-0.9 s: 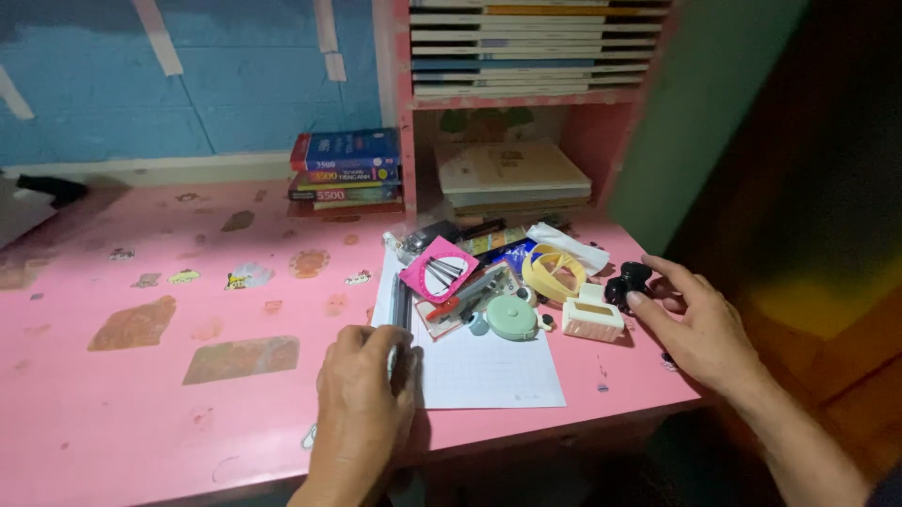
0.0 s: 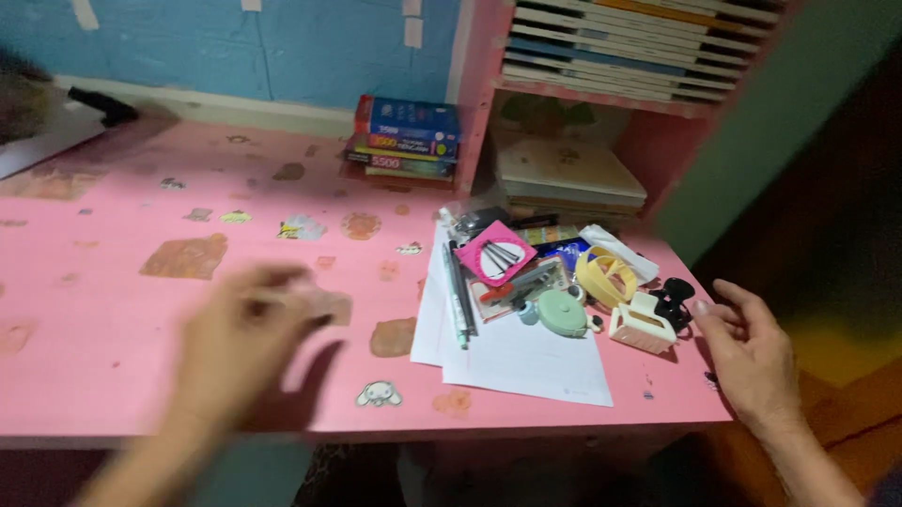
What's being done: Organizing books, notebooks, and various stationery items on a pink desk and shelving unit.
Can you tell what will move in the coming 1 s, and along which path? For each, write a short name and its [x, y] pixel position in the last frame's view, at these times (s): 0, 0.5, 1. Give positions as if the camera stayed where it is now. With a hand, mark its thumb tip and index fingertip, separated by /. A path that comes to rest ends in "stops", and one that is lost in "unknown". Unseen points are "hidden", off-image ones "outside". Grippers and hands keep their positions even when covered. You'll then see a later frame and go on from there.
right hand: [701, 316]/[718, 288] [686, 300]/[694, 290] [725, 316]/[730, 312]

